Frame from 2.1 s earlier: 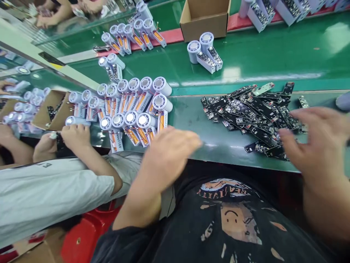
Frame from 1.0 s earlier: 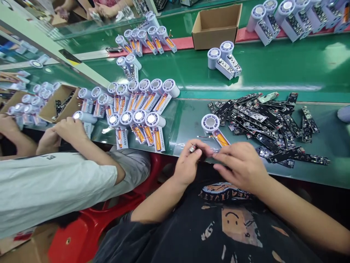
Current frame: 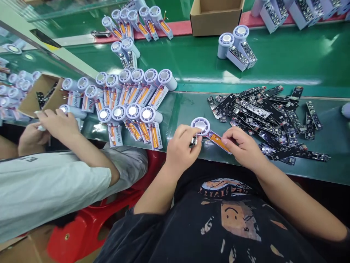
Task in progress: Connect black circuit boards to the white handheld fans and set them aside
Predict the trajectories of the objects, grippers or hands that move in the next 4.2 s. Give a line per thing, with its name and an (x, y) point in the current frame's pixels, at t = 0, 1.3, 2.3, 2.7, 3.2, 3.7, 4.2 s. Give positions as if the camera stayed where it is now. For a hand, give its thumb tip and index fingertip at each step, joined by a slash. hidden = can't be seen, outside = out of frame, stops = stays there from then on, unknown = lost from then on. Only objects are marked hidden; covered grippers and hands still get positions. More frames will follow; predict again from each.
white handheld fan: (210, 134) (209, 144) (205, 147) (203, 148) (201, 147) stops
black circuit board: (194, 141) (195, 158) (187, 159) (191, 158) (191, 151) (193, 151) (190, 152)
left hand: (200, 137)/(203, 134) (201, 152)/(202, 149) (191, 161)/(194, 156) (189, 158)/(196, 152) (190, 153)/(197, 148) (192, 153)/(195, 143) (186, 156)/(192, 146)
right hand: (223, 139)/(223, 144) (206, 149)/(202, 151) (207, 151)/(207, 157) (200, 152)/(204, 161) (198, 148)/(202, 157) (199, 155)/(203, 151) (204, 154)/(200, 151)

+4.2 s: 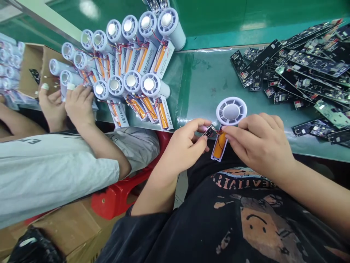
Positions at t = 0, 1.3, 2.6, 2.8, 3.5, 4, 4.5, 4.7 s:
black circuit board: (208, 134) (216, 133) (219, 135) (218, 139) (219, 132) (221, 134) (217, 136) (218, 143)
left hand: (204, 138)/(211, 125) (215, 136)/(218, 121) (221, 138)/(216, 132) (224, 138)/(223, 134) (222, 136)/(218, 126) (224, 138)/(223, 129) (221, 141)/(224, 122) (220, 152)/(231, 126)
right hand: (228, 136)/(223, 132) (220, 147)/(226, 150) (232, 126)/(231, 132) (229, 133)/(228, 136) (233, 126)/(234, 133) (234, 124)/(239, 137) (234, 129)/(234, 124) (229, 142)/(231, 131)

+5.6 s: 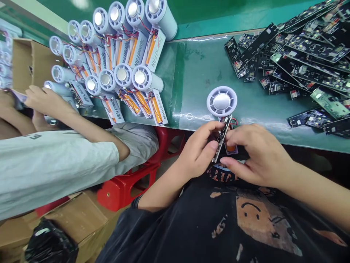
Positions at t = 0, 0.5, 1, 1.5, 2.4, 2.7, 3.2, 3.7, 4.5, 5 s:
black circuit board: (221, 139) (218, 131) (213, 136) (217, 129) (221, 125) (222, 123) (221, 122) (218, 130) stops
left hand: (217, 142)/(226, 127) (221, 142)/(225, 139) (214, 143)/(221, 129) (218, 140)/(218, 134) (222, 137)/(222, 133) (223, 135)/(223, 135) (222, 132)/(223, 132) (221, 134)/(219, 117) (223, 133)/(225, 133) (221, 132)/(222, 119)
right hand: (224, 154)/(227, 148) (229, 140)/(221, 138) (229, 136)/(223, 135) (222, 132)/(221, 132) (226, 130)/(225, 131) (226, 127)/(226, 128) (227, 130)/(223, 128) (234, 121)/(235, 128) (229, 129)/(229, 133) (233, 121)/(231, 126)

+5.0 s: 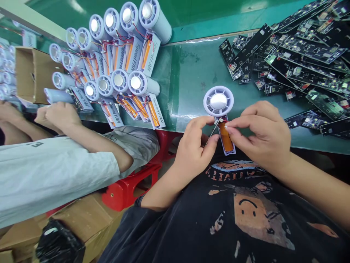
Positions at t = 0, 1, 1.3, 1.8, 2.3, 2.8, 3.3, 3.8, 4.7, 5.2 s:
white handheld fan: (222, 117) (224, 116) (223, 118) (223, 119) (222, 117) (214, 115) (212, 116) (212, 110) (215, 121) (216, 120)
black circuit board: (213, 131) (219, 131) (220, 134) (214, 137) (230, 141) (222, 139) (229, 137) (230, 134) (238, 128) (240, 130)
left hand: (216, 135)/(217, 122) (220, 138)/(223, 121) (221, 143)/(227, 126) (211, 144)/(215, 124) (215, 149)/(207, 121) (206, 128)/(215, 117) (203, 127)/(206, 122) (203, 119)/(212, 96) (207, 128)/(209, 125) (208, 133)/(214, 126)
right hand: (227, 125)/(225, 129) (228, 122)/(228, 126) (227, 124)/(226, 126) (220, 150)/(234, 148) (216, 138)/(220, 147) (209, 132)/(205, 142) (224, 134)/(220, 137) (225, 131)/(221, 135) (233, 128)/(237, 134) (237, 130)/(237, 134)

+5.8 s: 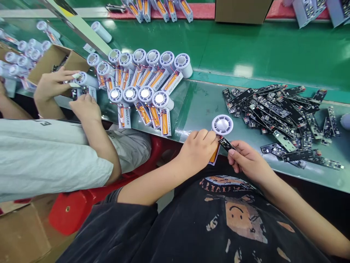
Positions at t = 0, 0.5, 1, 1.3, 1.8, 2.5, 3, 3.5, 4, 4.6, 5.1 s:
white handheld fan: (219, 137) (219, 139) (220, 140) (219, 140) (219, 140) (218, 144) (222, 145) (222, 145) (224, 146) stops
black circuit board: (230, 148) (235, 151) (235, 151) (234, 148) (229, 146) (235, 150) (234, 148) (234, 146) (234, 146) (236, 147) (238, 146)
left hand: (214, 144)/(216, 138) (214, 145)/(219, 141) (215, 143)/(219, 141) (215, 143)/(216, 143) (208, 134)/(232, 128) (216, 144)/(217, 132) (218, 146)/(221, 134) (223, 149)/(228, 138) (226, 148)/(227, 142) stops
right hand: (226, 150)/(226, 151) (233, 151)/(228, 150) (232, 151)/(226, 151) (233, 149)/(227, 143) (228, 149)/(229, 153) (234, 147)/(239, 158) (233, 146)/(237, 154) (233, 145)/(238, 154) (232, 145)/(235, 153) (249, 153)/(244, 147) (251, 151)/(246, 144)

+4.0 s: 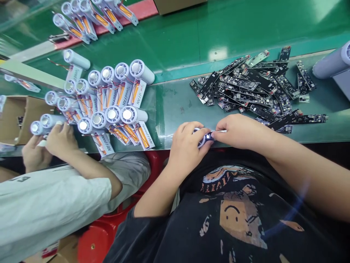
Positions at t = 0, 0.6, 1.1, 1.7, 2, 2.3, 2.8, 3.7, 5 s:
white handheld fan: (207, 137) (208, 136) (209, 136) (212, 136) (203, 139) (202, 137) (201, 136) (201, 135) (240, 101)
black circuit board: (216, 134) (219, 135) (220, 133) (221, 134) (212, 136) (217, 134) (218, 134) (213, 134) (261, 114)
left hand: (209, 140)/(209, 132) (209, 139)/(210, 132) (209, 138)/(210, 131) (210, 138)/(211, 133) (202, 146)/(201, 124) (202, 145)/(197, 128) (201, 144)/(199, 129) (200, 143)/(199, 128) (187, 147)/(185, 125)
right hand: (213, 134)/(219, 141) (232, 136)/(227, 132) (233, 134)/(228, 128) (225, 139)/(221, 130) (211, 138)/(207, 133) (209, 137)/(207, 134) (209, 134)/(208, 135) (210, 135)/(208, 134) (246, 116)/(247, 105)

